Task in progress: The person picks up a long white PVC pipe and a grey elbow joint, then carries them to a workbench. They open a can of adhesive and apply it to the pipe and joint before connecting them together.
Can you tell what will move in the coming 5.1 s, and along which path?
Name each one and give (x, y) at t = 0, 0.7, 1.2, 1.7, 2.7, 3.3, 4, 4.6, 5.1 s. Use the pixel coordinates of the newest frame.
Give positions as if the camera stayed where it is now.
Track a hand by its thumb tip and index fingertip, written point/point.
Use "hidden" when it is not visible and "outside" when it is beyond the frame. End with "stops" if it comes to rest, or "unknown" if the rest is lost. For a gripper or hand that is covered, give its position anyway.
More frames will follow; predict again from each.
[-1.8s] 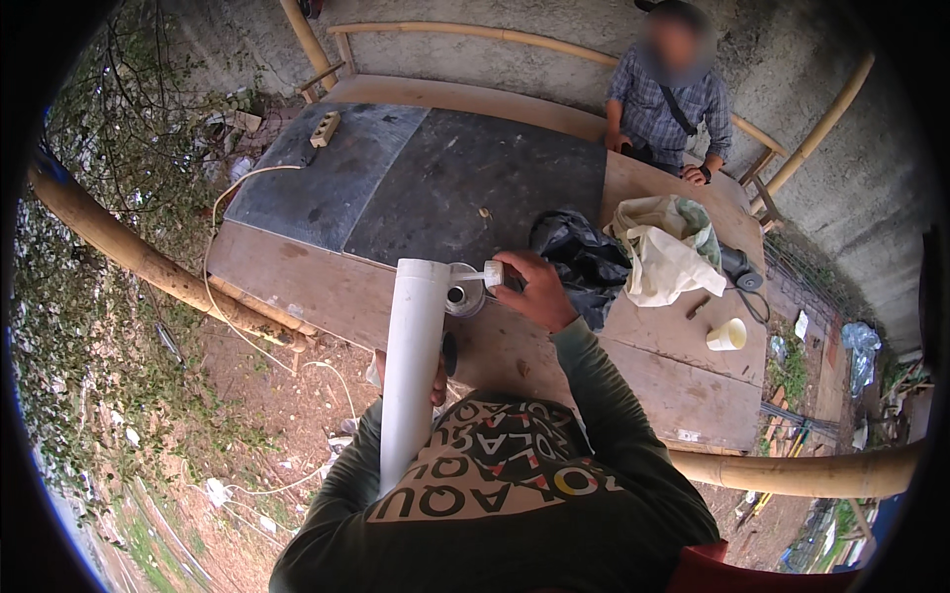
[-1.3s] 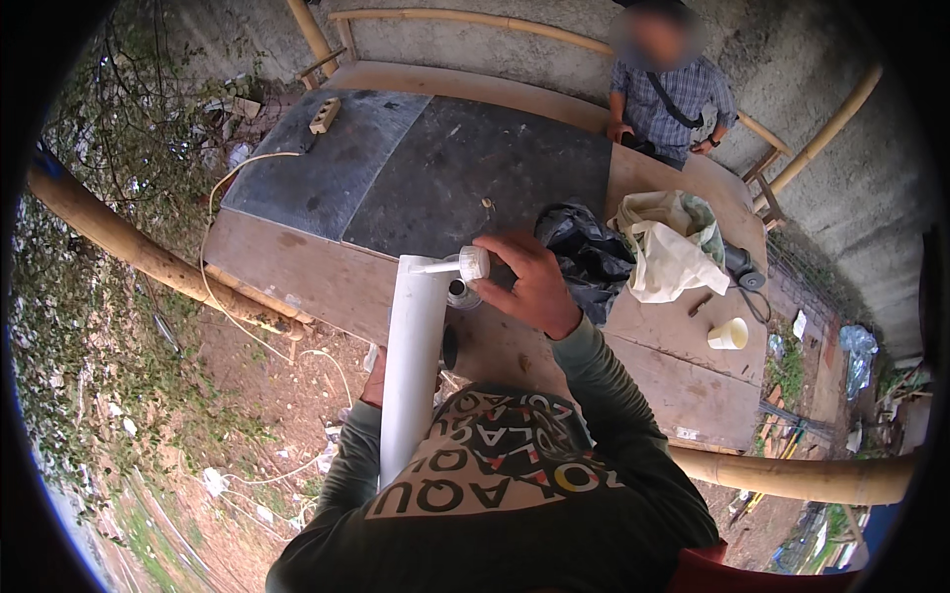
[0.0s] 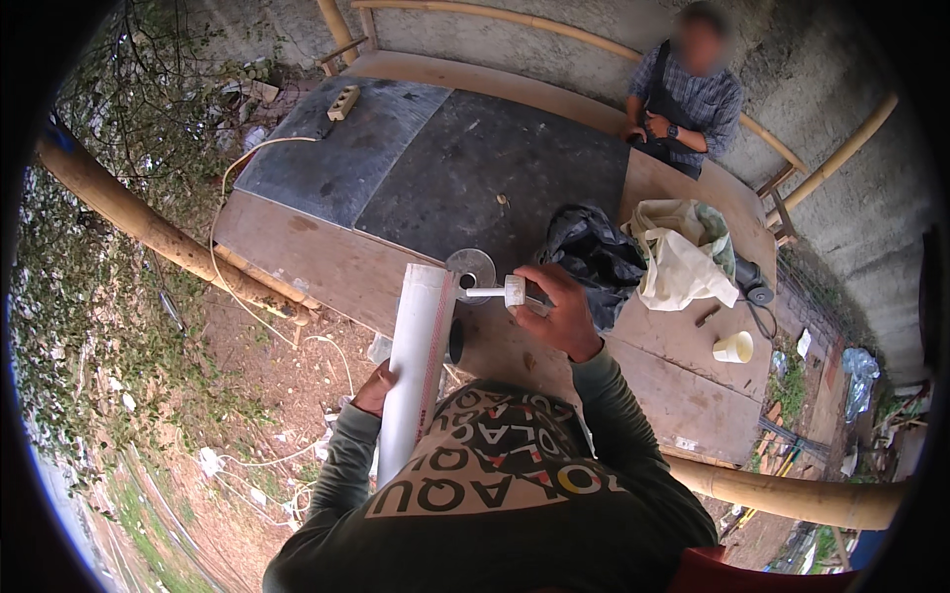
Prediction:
long white PVC pipe: (411, 385) (414, 367) (411, 371) (418, 380) (402, 374) (416, 374) (415, 369) (372, 391) (344, 418)
grey PVC elbow joint: (454, 342) (454, 342) (454, 342) (454, 342) (454, 342) (454, 342) (454, 342) (454, 342) (428, 324)
white adhesive cap with applicator brush: (509, 291) (508, 268) (506, 263) (469, 276) (496, 274) (469, 264) (501, 256) (464, 280) (465, 283)
left hand: (379, 365)/(415, 352) (395, 335)/(439, 355) (371, 363)/(428, 359) (407, 378)/(428, 356) (375, 345)/(429, 346) (387, 348)/(437, 350) (387, 332)/(442, 340) (338, 365)/(401, 362) (315, 401)/(374, 397)
right hand: (518, 308)/(518, 271) (512, 284)/(517, 250) (509, 279)/(515, 247) (478, 291)/(472, 269) (501, 288)/(507, 261) (480, 280)/(483, 247) (512, 275)/(515, 240) (465, 294)/(467, 274) (414, 354)/(403, 327)

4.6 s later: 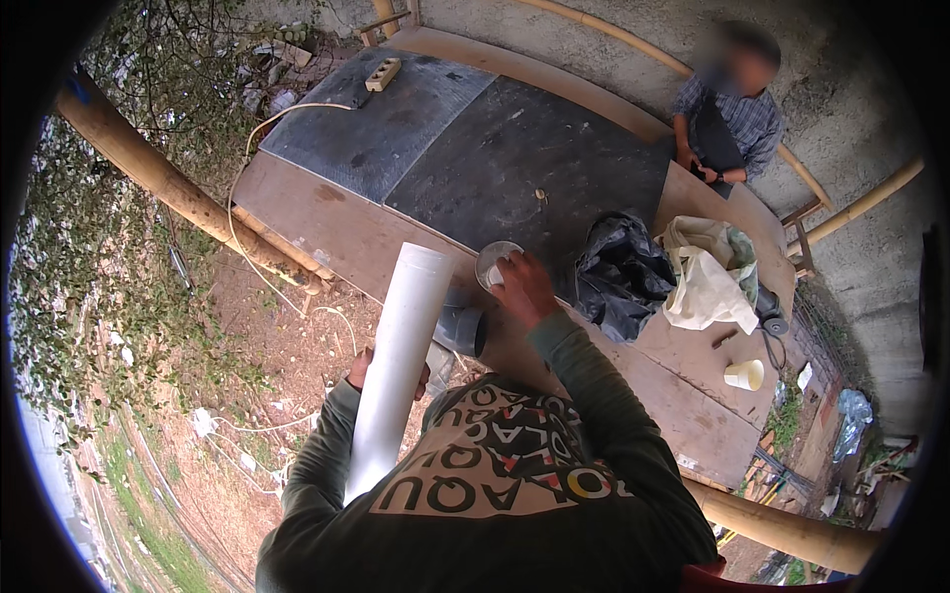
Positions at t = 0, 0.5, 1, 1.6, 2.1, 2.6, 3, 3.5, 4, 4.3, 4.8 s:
long white PVC pipe: (392, 378) (358, 402) (352, 406) (458, 438) (520, 493) (538, 500) (534, 486) (514, 475) (499, 472) (491, 474) (484, 514)
grey PVC elbow joint: (463, 322) (452, 312) (453, 312) (581, 325) (625, 342) (625, 346) (643, 314) (631, 311) (616, 329) (592, 342) (577, 365)
left hand: (360, 348)/(424, 350) (330, 382)/(390, 383) (326, 387)/(384, 385) (434, 442)/(464, 411) (559, 468)/(526, 421) (578, 465)/(538, 428) (564, 461)/(524, 421) (545, 435)/(513, 402) (552, 420)/(518, 392) (559, 406)/(522, 382) (542, 456)/(490, 436)
right hand: (494, 287)/(500, 267) (435, 342)/(428, 313) (451, 347)/(447, 308) (627, 314)/(592, 298) (656, 328)/(608, 296) (642, 313)/(595, 315) (670, 281)/(624, 275) (667, 285)/(628, 287) (655, 298)/(603, 301) (634, 310)/(584, 319) (622, 332)/(564, 347)

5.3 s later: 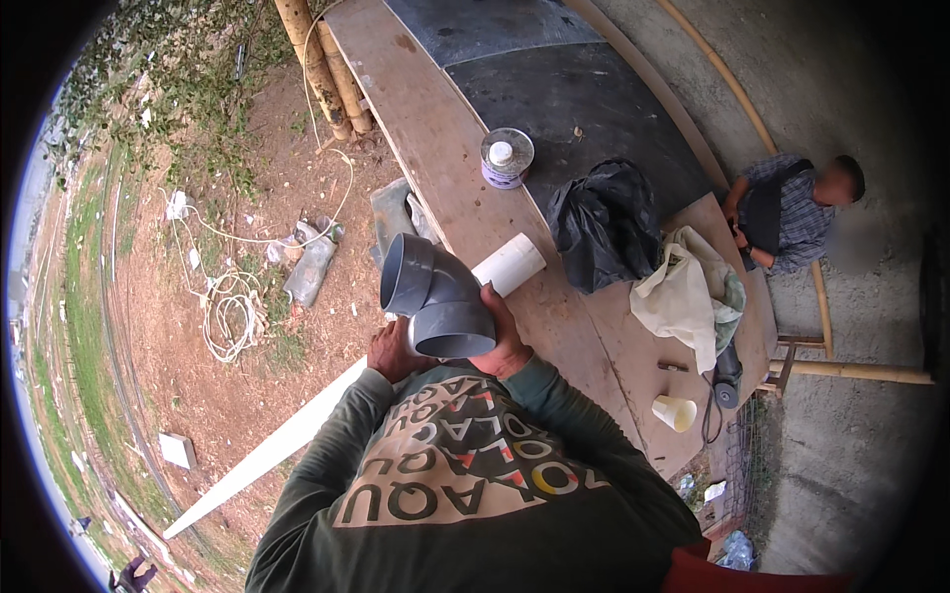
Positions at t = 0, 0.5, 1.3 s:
long white PVC pipe: (349, 381) (341, 361) (310, 386)
grey PVC elbow joint: (436, 295) (474, 270) (380, 302)
left hand: (435, 363)/(410, 317) (438, 320)/(409, 278) (390, 366)/(342, 338)
right hand: (485, 286)/(448, 280) (536, 269)/(468, 259) (417, 284)/(366, 298)

